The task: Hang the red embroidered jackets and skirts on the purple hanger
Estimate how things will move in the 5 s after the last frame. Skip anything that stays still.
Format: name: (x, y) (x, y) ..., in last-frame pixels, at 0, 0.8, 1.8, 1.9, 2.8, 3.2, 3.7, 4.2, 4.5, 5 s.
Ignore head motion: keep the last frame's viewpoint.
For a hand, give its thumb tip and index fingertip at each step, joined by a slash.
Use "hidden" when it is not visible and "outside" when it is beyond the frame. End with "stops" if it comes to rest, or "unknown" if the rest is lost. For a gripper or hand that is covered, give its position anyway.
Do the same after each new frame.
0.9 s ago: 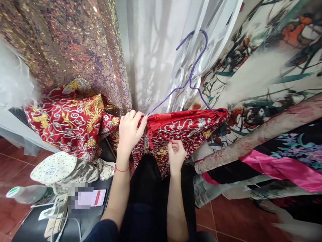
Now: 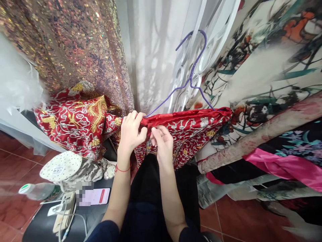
left hand: (142, 127)/(145, 119) (142, 127)/(146, 119) (137, 128)/(146, 117) (136, 128)/(146, 116) (151, 115)/(144, 126) (155, 106)/(147, 114) (157, 107)/(148, 114) (156, 103)/(148, 110) (154, 104)/(148, 111) (149, 109)/(147, 109)
right hand: (152, 128)/(152, 129) (152, 126)/(155, 130) (168, 143)/(172, 144) (175, 144)/(178, 146) (148, 125)/(149, 128) (145, 122)/(143, 127) (146, 127)/(145, 132) unknown

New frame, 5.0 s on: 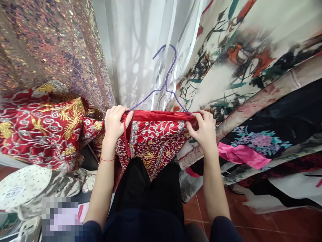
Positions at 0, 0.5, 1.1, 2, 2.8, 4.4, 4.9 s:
red embroidered skirt: (155, 139) (157, 142) (153, 142) (158, 152) (157, 156) (74, 125) (17, 151)
purple wire hanger: (165, 92) (163, 94) (163, 95) (154, 99) stops
left hand: (132, 113)/(130, 113) (116, 107)/(118, 102) (104, 108)/(103, 104) (128, 143)/(129, 137) (140, 142)/(136, 145) unknown
right hand: (187, 123)/(189, 117) (199, 135)/(199, 134) (202, 140)/(202, 139) (191, 151)/(190, 151) (180, 161)/(179, 159) (111, 103)/(111, 103) (52, 122)/(27, 105)

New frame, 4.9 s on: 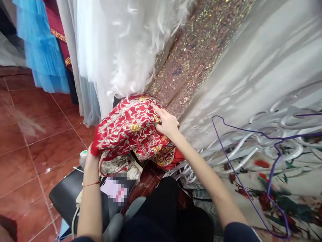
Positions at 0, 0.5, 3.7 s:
red embroidered skirt: (133, 128) (135, 129) (187, 173)
right hand: (158, 119)/(154, 103) (156, 125)/(155, 107) (213, 165)/(217, 148)

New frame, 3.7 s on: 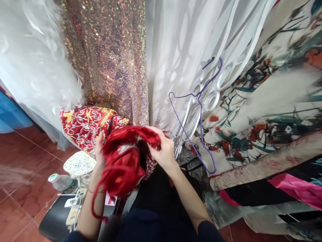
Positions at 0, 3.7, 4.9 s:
red embroidered skirt: (128, 158) (181, 147) (180, 150)
left hand: (111, 136)/(123, 133) (164, 125)/(163, 127) (172, 131)/(173, 135)
right hand: (148, 142)/(144, 126) (214, 124)/(214, 128) (208, 126)/(210, 125)

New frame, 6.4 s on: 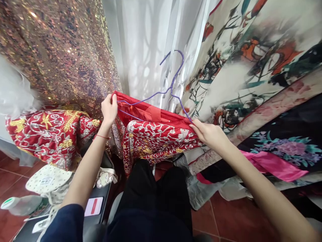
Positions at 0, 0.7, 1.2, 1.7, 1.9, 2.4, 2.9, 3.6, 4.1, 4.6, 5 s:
red embroidered skirt: (156, 136) (167, 134) (169, 136) (164, 137) (162, 137) (164, 139) (165, 140) (168, 145) (167, 138) (148, 137) (150, 139)
left hand: (116, 96)/(117, 101) (131, 106)/(130, 100) (145, 112)/(143, 103) (142, 107)/(135, 115) (142, 109)/(134, 118) (146, 111)/(137, 120) (143, 111)/(131, 118) (139, 112)/(127, 117) (138, 111)/(125, 114) (117, 99)/(113, 114) (116, 111)/(126, 108)
right hand: (191, 126)/(193, 127) (223, 116)/(214, 115) (197, 110)/(196, 112) (188, 113)/(191, 115) (190, 113)/(189, 113) (207, 131)/(220, 118) (203, 133)/(202, 131) (222, 142)/(220, 144) (230, 125)/(228, 127) (181, 121)/(178, 113) (182, 126)/(180, 121)

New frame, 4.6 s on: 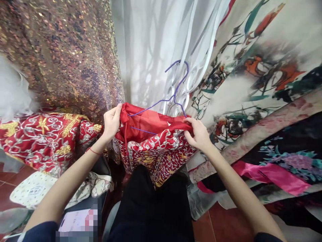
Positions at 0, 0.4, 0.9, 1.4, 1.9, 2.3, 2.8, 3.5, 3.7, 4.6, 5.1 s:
red embroidered skirt: (153, 145) (155, 146) (158, 149) (158, 149) (156, 150) (153, 152) stops
purple wire hanger: (171, 104) (174, 106) (175, 106) (175, 106) (174, 105) (173, 106) (174, 106) (174, 106) (175, 106) (175, 106) (176, 109)
left hand: (123, 104)/(117, 119) (121, 116)/(131, 113) (126, 128)/(126, 126) (120, 115)/(120, 114) (123, 117)/(123, 116) (127, 127)/(122, 124) (132, 127)/(131, 128) (133, 132)/(132, 131) (133, 133)/(132, 132) (132, 133)/(132, 132) (134, 132)/(129, 134)
right hand: (187, 128)/(183, 121) (187, 134)/(185, 129) (165, 156)/(167, 141) (165, 154)/(176, 154) (160, 153)/(158, 146) (148, 136)/(145, 136) (138, 123)/(135, 120) (132, 128)/(127, 126) (132, 128)/(127, 126) (129, 132)/(122, 134) (141, 103)/(140, 91)

